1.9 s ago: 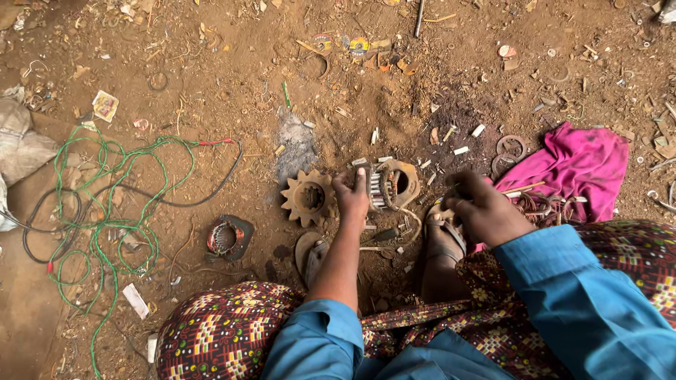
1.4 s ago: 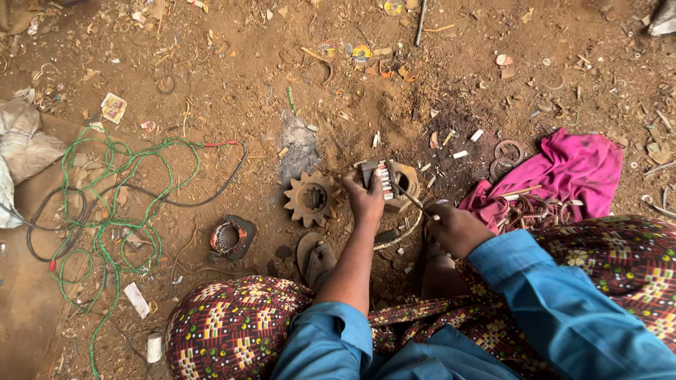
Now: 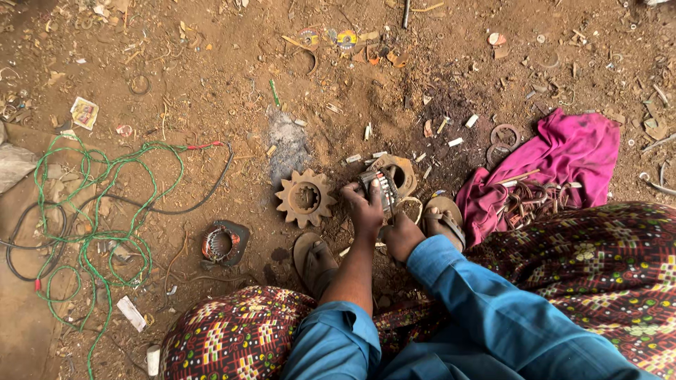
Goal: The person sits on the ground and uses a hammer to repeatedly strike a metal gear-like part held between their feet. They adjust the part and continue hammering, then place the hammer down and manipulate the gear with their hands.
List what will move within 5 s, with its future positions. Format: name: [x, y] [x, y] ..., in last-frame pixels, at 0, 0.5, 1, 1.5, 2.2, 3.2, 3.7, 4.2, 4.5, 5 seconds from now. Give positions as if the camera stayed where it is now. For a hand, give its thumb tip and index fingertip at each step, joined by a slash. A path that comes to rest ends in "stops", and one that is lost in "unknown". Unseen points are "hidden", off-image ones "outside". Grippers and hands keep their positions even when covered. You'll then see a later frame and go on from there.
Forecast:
slotted metal motor stator: [378, 191] [374, 191] [372, 194] [377, 195] [382, 201] [384, 197] [382, 197] [382, 203] stops
long dark-handled screwdriver: [391, 209] [394, 207] [398, 204] hidden hidden [393, 188] [390, 190] [373, 206] [378, 193] [379, 194]
wire winding with cream lead: [418, 211] [383, 243] [403, 237] [411, 205] [414, 198] [421, 196] [419, 197] [419, 201] [407, 229] [411, 229]
left hand: [376, 184]/[358, 183] [375, 185]/[355, 183] [374, 185]/[352, 186] [372, 186]/[359, 193] [372, 187]/[349, 187] [381, 191]/[362, 186] [378, 191]/[359, 187] [388, 197]/[365, 187] [391, 200]/[369, 187] [390, 202]/[370, 190]
right hand: [385, 228]/[391, 226] [394, 220]/[396, 221] [418, 211]/[412, 206] [390, 223]/[391, 220] [398, 220]/[401, 214] [395, 220]/[403, 214] [390, 215]/[399, 210] [400, 216]/[407, 212] [412, 212]/[412, 207] [416, 214]/[418, 211]

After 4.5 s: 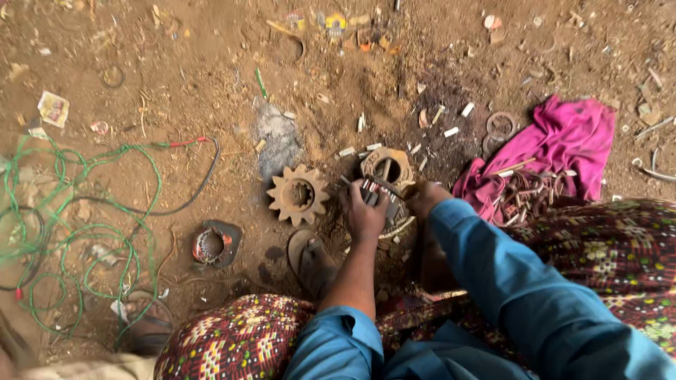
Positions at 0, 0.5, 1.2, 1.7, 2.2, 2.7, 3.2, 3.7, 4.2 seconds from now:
long dark-handled screwdriver: [372, 191] [372, 192] [371, 195] [373, 197] [394, 183] [417, 169] [443, 153] stops
wire winding with cream lead: [402, 227] [406, 226] [414, 188] [413, 190] [415, 195] [411, 205] [401, 237] [420, 194] [429, 204]
left hand: [385, 197]/[361, 184] [384, 199]/[362, 187] [379, 196]/[359, 184] [379, 198]/[360, 183] [377, 185]/[333, 192] [369, 186]/[338, 193] [378, 194]/[342, 184] [364, 179]/[352, 191] [352, 181]/[338, 186]
right hand: [407, 208]/[406, 203] [410, 210]/[412, 206] [394, 204]/[392, 212] [397, 204]/[393, 213] [409, 219]/[399, 225] [434, 174]/[444, 169] [385, 184]/[383, 193] [377, 213]/[375, 204] [380, 221]/[385, 215]

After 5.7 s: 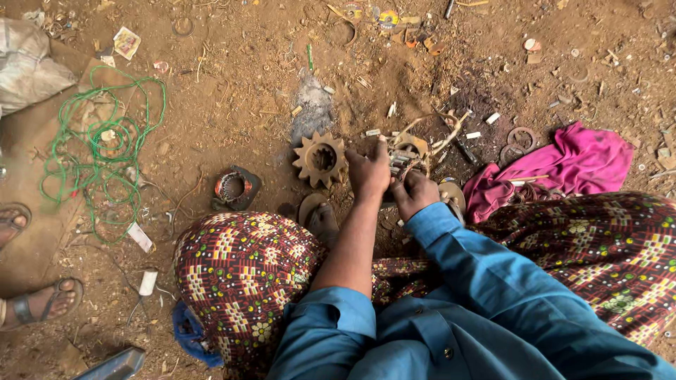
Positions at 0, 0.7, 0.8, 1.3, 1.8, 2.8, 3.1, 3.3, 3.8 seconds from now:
wire winding with cream lead: [440, 145] [429, 128] [415, 128] [372, 169] [374, 212] [365, 213] [367, 217] [368, 212] [363, 200]
left hand: [381, 144]/[356, 152] [374, 134]/[374, 155] [375, 142]/[367, 152] [370, 145]/[356, 154] [368, 140]/[354, 141] [375, 138]/[356, 146] [375, 143]/[359, 144] [380, 142]/[368, 141] [393, 137]/[374, 146]
right hand: [392, 185]/[402, 191] [396, 184]/[395, 185] [393, 180]/[392, 176] [389, 182]/[394, 175] [401, 180]/[396, 173] [395, 166]/[397, 180] [410, 156]/[404, 163] [411, 152]/[405, 153] [394, 174]/[396, 176]

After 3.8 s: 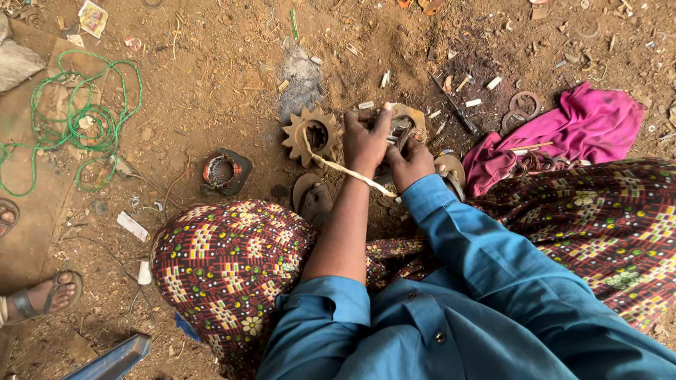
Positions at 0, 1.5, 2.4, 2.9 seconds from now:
slotted metal motor stator: [393, 132] [387, 133] [358, 142] [362, 147]
wire winding with cream lead: [358, 176] [347, 175] [387, 171] [393, 161]
left hand: [389, 106]/[369, 116] [373, 107]/[355, 113] [380, 157]/[370, 147] [370, 172]/[376, 152]
right hand: [391, 147]/[394, 149] [395, 146]/[403, 130] [390, 167]/[397, 154] [390, 167]/[399, 154]

